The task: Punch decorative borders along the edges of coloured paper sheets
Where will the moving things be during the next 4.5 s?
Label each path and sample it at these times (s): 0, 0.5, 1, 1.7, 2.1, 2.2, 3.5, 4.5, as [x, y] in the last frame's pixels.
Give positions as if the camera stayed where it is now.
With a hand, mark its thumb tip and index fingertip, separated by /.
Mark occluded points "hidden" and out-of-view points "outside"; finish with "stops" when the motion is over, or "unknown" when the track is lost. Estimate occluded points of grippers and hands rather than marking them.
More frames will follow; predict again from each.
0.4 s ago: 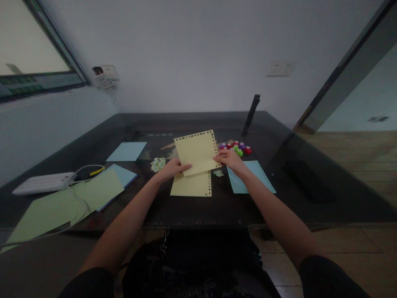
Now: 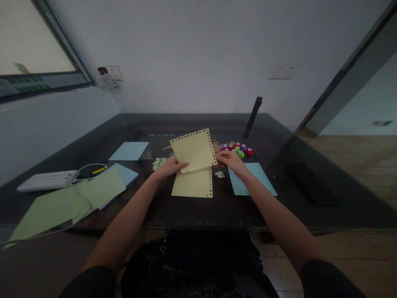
yellow paper sheet with punched border: [194, 151] [172, 137] [172, 136] [175, 137] [192, 145] [194, 147] [199, 148] [199, 149]
small green craft punch: [189, 158] [189, 158] [189, 158] [189, 156] [220, 159] [222, 160] stops
left hand: [188, 165]/[185, 169] [177, 152]/[176, 156] [176, 151]/[176, 154] [179, 152]/[178, 157] [193, 161]/[193, 164] [195, 162]/[196, 166] [198, 165]/[197, 171] [199, 167]/[199, 170]
right hand: [215, 157]/[215, 160] [209, 161]/[210, 164] [195, 158]/[195, 157] [190, 160]/[191, 156] [216, 165]/[216, 156] [219, 165]/[218, 156] [226, 161]/[223, 158] [226, 160]/[226, 157]

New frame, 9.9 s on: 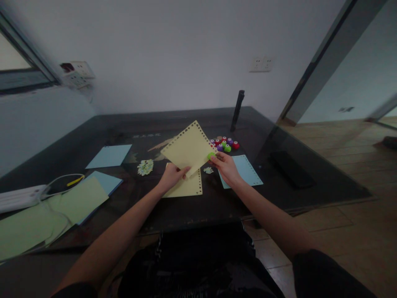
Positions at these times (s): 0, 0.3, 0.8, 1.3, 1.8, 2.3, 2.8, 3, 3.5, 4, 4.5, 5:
yellow paper sheet with punched border: [189, 147] [187, 147] [184, 145] [183, 144] [183, 144] [183, 144] [183, 145] [183, 144] [188, 147] [208, 160] [227, 161] [223, 156]
small green craft punch: [211, 155] [210, 155] [209, 156] [212, 156] [214, 157] [212, 161] [212, 160] [216, 156] [239, 133] [239, 140] [238, 139] hidden
left hand: [189, 168]/[188, 172] [189, 168]/[187, 172] [188, 166]/[187, 171] [186, 165]/[184, 171] [186, 165]/[185, 168] [186, 165]/[185, 170] [184, 163]/[184, 171] [184, 162]/[184, 170] [186, 164]/[185, 166] [201, 171]/[200, 170] [220, 174]/[219, 170] [209, 164]/[207, 168]
right hand: [210, 157]/[211, 157] [209, 157]/[210, 157] [209, 158]/[209, 155] [214, 153]/[211, 156] [216, 150]/[211, 159] [212, 155]/[212, 163] [210, 159]/[207, 156] [212, 159]/[211, 152] [236, 132]/[236, 133] [238, 141]/[238, 139] [239, 138]/[237, 139] [236, 152]/[238, 153]

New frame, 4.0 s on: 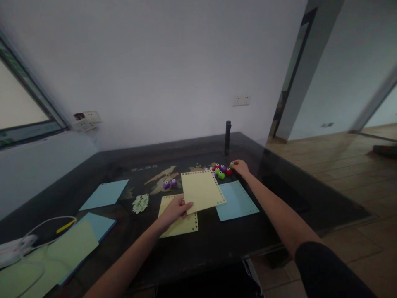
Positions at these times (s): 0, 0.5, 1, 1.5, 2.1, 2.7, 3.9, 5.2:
yellow paper sheet with punched border: [202, 191] [220, 191] [215, 186] [215, 185] [235, 196] [232, 200] [230, 202] [230, 202]
left hand: [195, 203]/[195, 201] [214, 205]/[214, 200] [203, 195]/[202, 199] [201, 192]/[196, 189] [218, 202]/[218, 198] [218, 207]/[218, 202] [169, 200]/[169, 194] [170, 206]/[170, 197]
right hand: [231, 166]/[231, 165] [230, 164]/[230, 166] [228, 180]/[230, 180] [229, 179]/[231, 179] [245, 187]/[245, 183] [243, 193]/[242, 188] [200, 186]/[199, 191] [194, 194]/[192, 194]

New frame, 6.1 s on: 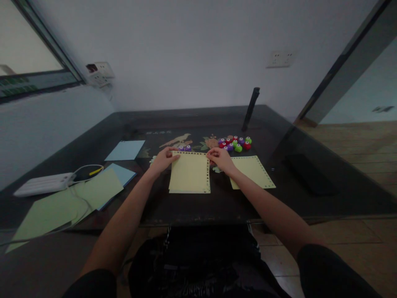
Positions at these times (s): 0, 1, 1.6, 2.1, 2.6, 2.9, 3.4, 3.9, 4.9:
yellow paper sheet with punched border: [190, 172] [197, 151] [218, 139] [219, 142] [225, 133] [228, 133] [231, 131] [231, 130] [225, 133]
small purple craft punch: [188, 149] [188, 149] [188, 149] [188, 148] [191, 143] [213, 154] [215, 156] stops
left hand: [180, 157]/[180, 151] [183, 155]/[183, 159] [180, 149]/[182, 152] [189, 151]/[188, 145] [197, 147]/[193, 143] [217, 159]/[215, 154] [215, 157]/[215, 152] [217, 158]/[215, 153] [218, 158]/[217, 157]
right hand: [206, 156]/[208, 156] [208, 160]/[210, 160] [224, 152]/[226, 152] [224, 157]/[225, 153] [225, 152]/[227, 150] [226, 151]/[228, 148] [227, 150]/[228, 149] [227, 150]/[228, 149] [223, 153]/[222, 152]

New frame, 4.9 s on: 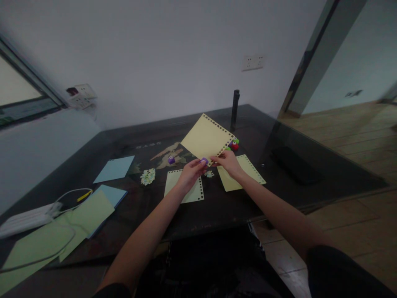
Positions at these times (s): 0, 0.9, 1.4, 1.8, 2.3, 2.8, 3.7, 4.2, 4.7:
yellow paper sheet with punched border: [207, 139] [209, 150] [209, 152] [209, 151] [209, 151] [209, 152] [209, 153] [212, 148] [214, 150]

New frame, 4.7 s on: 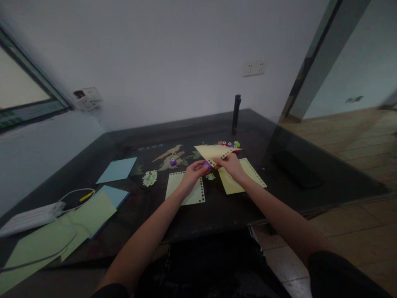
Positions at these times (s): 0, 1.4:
left hand: [209, 166]/[209, 163] [207, 176]/[210, 165]

